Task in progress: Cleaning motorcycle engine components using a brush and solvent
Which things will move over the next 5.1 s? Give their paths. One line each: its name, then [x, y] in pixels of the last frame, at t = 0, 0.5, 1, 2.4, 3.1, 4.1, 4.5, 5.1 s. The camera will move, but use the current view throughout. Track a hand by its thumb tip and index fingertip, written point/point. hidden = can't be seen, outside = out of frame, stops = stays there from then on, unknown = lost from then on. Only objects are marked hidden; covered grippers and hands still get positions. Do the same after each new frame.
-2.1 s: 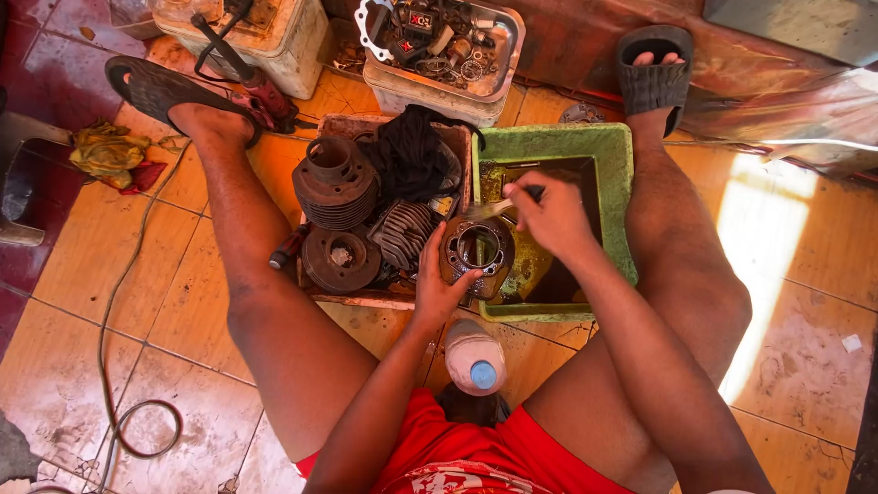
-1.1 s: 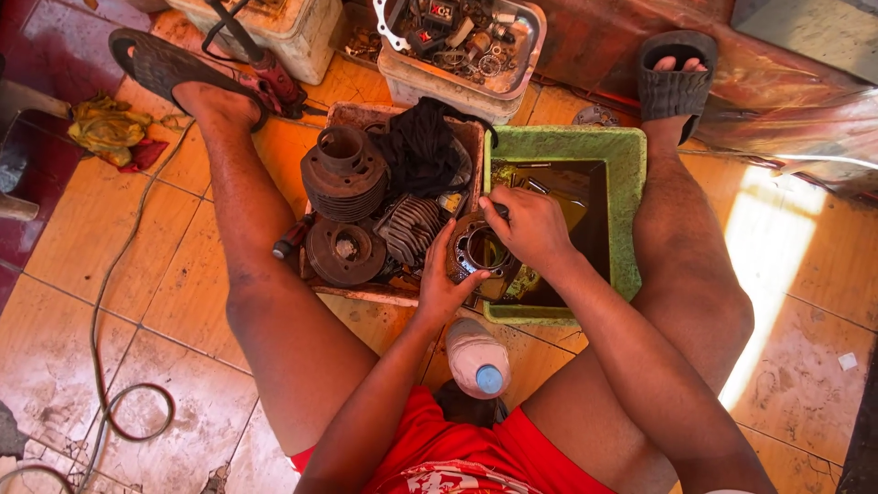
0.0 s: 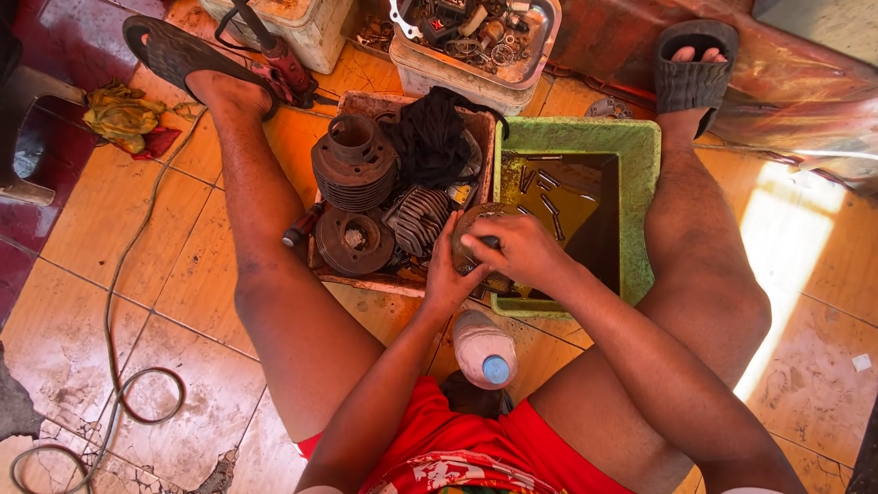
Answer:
paintbrush with black-tipped handle: [479, 247] [476, 252] [482, 253] [558, 231] [542, 253] [565, 237] [544, 201] [477, 198]
left hand: [493, 268]/[454, 215] [493, 269]/[458, 218] [399, 238]/[408, 253] [475, 254]/[458, 214] [465, 249]/[461, 219] [458, 243]/[460, 217] [456, 246]/[458, 216] [454, 246]/[454, 221]
right hand: [466, 236]/[475, 248] [467, 243]/[473, 254] [467, 248]/[478, 259] [554, 219]/[556, 231] [538, 233]/[538, 252] [559, 225]/[561, 237] [549, 179]/[545, 197] [470, 201]/[479, 201]

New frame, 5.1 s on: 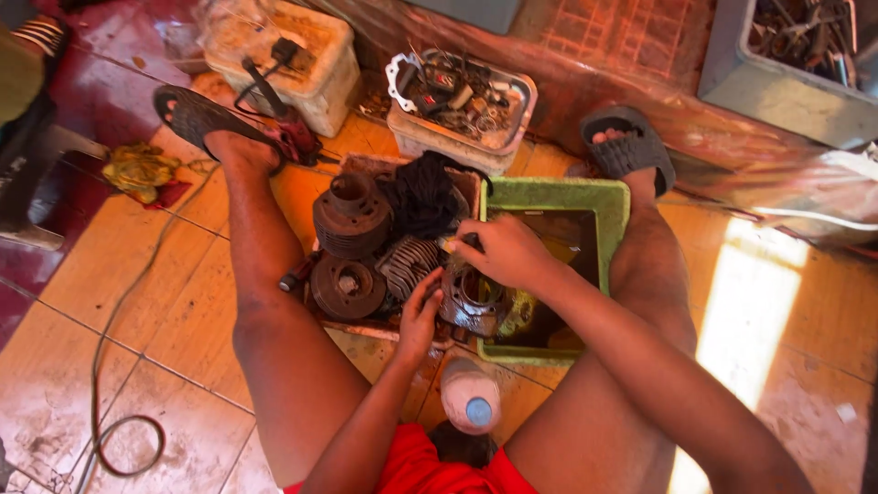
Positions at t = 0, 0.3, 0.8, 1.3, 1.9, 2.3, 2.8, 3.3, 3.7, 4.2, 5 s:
paintbrush with black-tipped handle: [460, 243] [455, 247] [439, 322] [452, 297] [459, 299] [460, 303] [472, 305] [465, 301] [466, 299] [475, 301] [471, 290]
left hand: [441, 289]/[441, 265] [434, 289]/[445, 266] [429, 284]/[440, 260] [431, 283]/[445, 260] [439, 287]/[449, 259] [441, 288]/[449, 261] [454, 304]/[447, 266] [443, 295]/[444, 264] [443, 295]/[445, 264] [449, 303]/[446, 265] [441, 305]/[446, 264]
right hand: [453, 246]/[462, 246] [450, 250]/[454, 257] [424, 324]/[425, 321] [436, 295]/[442, 297] [448, 298]/[444, 305] [448, 300]/[447, 309] [460, 301]/[463, 311] [455, 291]/[458, 303] [456, 292]/[459, 301] [462, 293]/[470, 305] [462, 289]/[470, 295]

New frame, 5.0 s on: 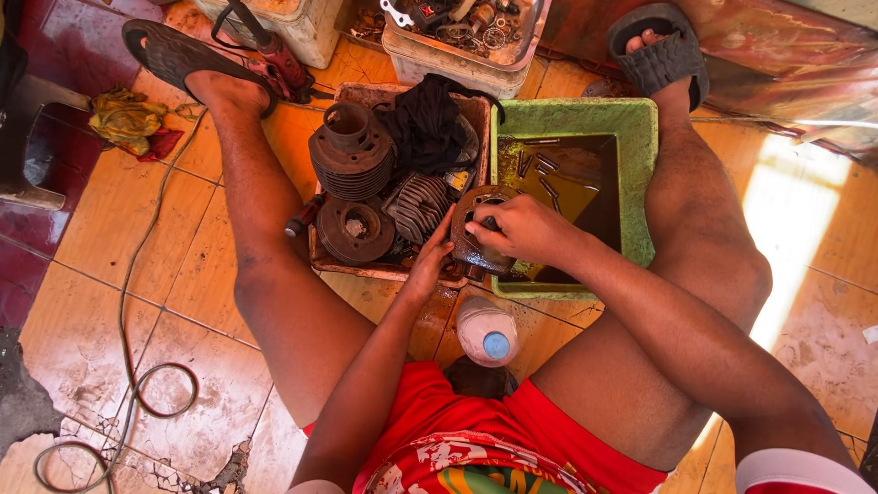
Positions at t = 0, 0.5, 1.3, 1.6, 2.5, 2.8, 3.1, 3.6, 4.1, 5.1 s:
paintbrush with black-tipped handle: [486, 226] [477, 217] [474, 220] [476, 226] [464, 183] [467, 205] [484, 173] [489, 169] [536, 161] [513, 168]
left hand: [454, 244]/[457, 201] [460, 256]/[456, 205] [444, 237]/[452, 209] [447, 235]/[453, 208] [444, 234]/[453, 208] [442, 232]/[451, 213] [456, 240]/[454, 208] [459, 241]/[455, 206] [468, 248]/[456, 205] [467, 242]/[456, 207]
right hand: [475, 226]/[484, 232] [464, 214]/[472, 223] [455, 220]/[467, 232] [460, 225]/[470, 237] [461, 180]/[471, 189] [451, 203]/[458, 219] [473, 164]/[485, 180] [479, 159]/[487, 178] [526, 153]/[531, 166] [506, 156]/[513, 169]

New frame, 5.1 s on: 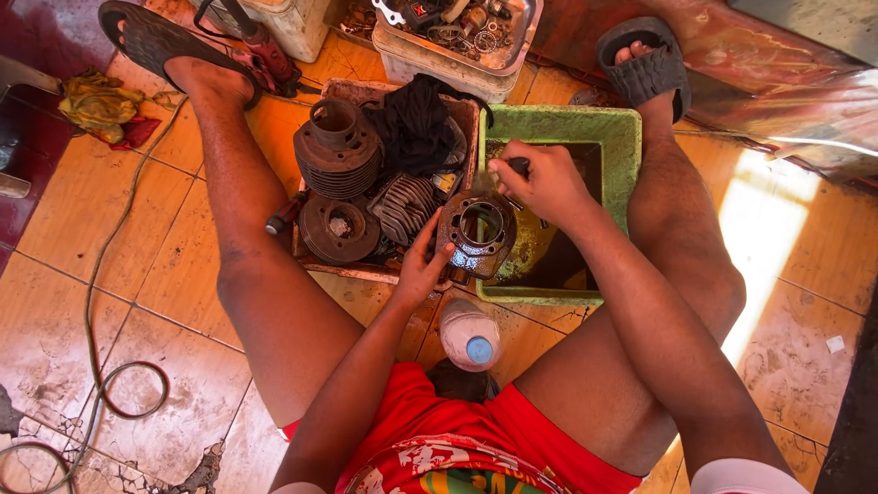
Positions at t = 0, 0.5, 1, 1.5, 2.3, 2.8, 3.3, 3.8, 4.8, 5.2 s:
paintbrush with black-tipped handle: [499, 174] [523, 197] [531, 240] [528, 234] [486, 267] [457, 275] [411, 298] [428, 305] [424, 320] [410, 316]
left hand: [451, 245]/[442, 210] [445, 244]/[439, 213] [442, 243]/[438, 212] [442, 247]/[437, 217] [442, 244]/[437, 217] [418, 240]/[434, 258] [423, 293]/[435, 283] [455, 291]/[449, 298] [454, 289]/[451, 291] [445, 297]/[443, 295]
right hand: [493, 162]/[500, 175] [514, 192]/[518, 203] [533, 232]/[529, 238] [526, 220]/[523, 238] [479, 265]/[483, 277] [450, 282]/[449, 271] [495, 221]/[492, 202] [459, 238]/[471, 188] [465, 237]/[470, 188] [467, 235]/[471, 187]

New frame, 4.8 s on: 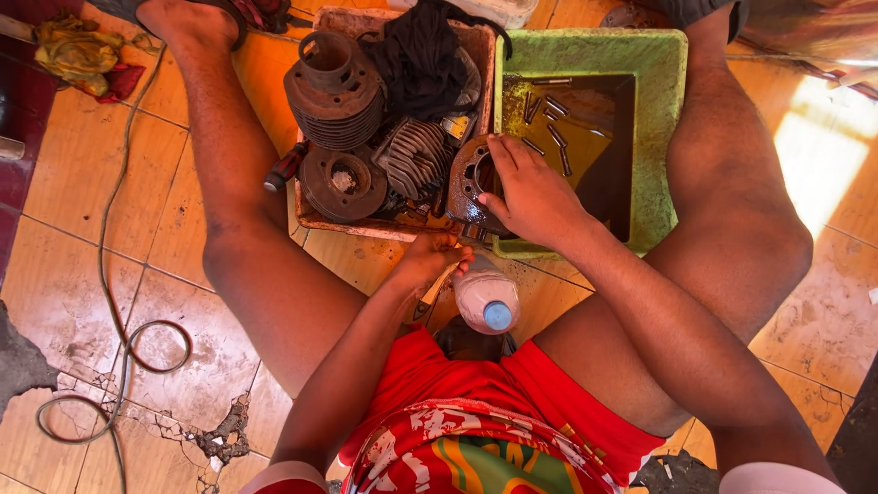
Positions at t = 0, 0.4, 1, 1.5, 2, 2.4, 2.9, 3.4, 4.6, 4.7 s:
finned metal engine cylinder: [483, 185] [483, 184] [494, 174] [495, 183] [494, 184] [496, 184] [492, 180] [491, 178] [473, 200] [471, 199]
paintbrush with black-tipped handle: [439, 280] [424, 277] [451, 233] [621, 147] [580, 173] [575, 178] [584, 164] [613, 105] [517, 147] [516, 149]
left hand: [470, 248]/[467, 250] [460, 257]/[459, 255] [437, 187]/[452, 185] [460, 187]/[454, 153] [454, 185]/[454, 152] [457, 188]/[463, 154] [521, 193]/[520, 153] [510, 174]/[509, 129] [458, 140]/[468, 133] [446, 151]/[456, 136]
right hand: [482, 193]/[488, 136] [484, 191]/[489, 135] [462, 244]/[443, 224] [612, 147]/[631, 138] [576, 168]/[566, 169] [571, 170]/[564, 183] [579, 157]/[575, 163] [613, 99]/[604, 101] [480, 147]/[513, 141] [480, 153]/[515, 144]

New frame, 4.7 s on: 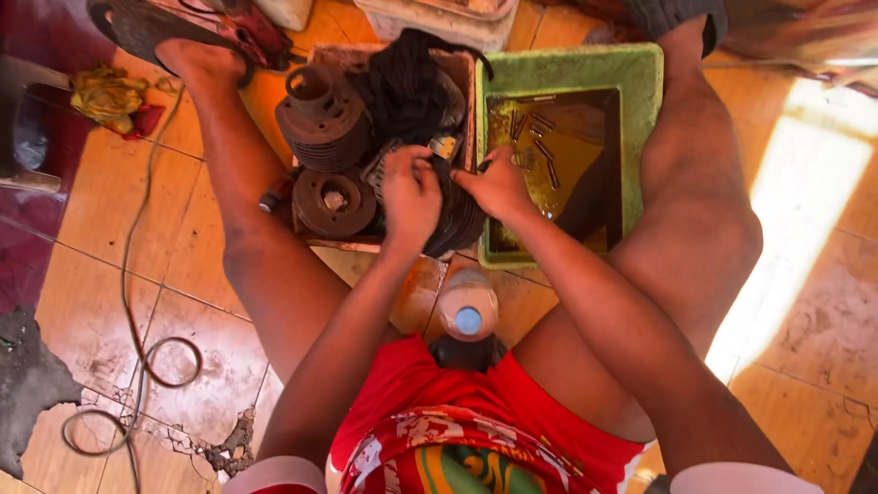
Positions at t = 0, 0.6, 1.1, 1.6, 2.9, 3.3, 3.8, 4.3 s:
finned metal engine cylinder: [450, 213] [447, 214] [447, 214] [442, 209] [484, 216] [476, 221] [480, 222] [484, 221]
paintbrush with black-tipped handle: [491, 163] [492, 167] [491, 168] [491, 174] [528, 194] [521, 197] [523, 199] hidden
left hand: [420, 168]/[428, 154] [434, 174]/[427, 164] [436, 165]/[433, 179] [412, 183]/[423, 167] [443, 194]/[459, 169] [436, 197]/[452, 177] [438, 205]/[450, 188] [445, 200]/[457, 185]
right hand: [455, 168]/[492, 159] [453, 172]/[486, 167] [452, 171]/[485, 168] [456, 169]/[478, 173] [499, 187]/[522, 189] [487, 192]/[509, 192] [500, 197]/[514, 195] [507, 193]/[518, 191]

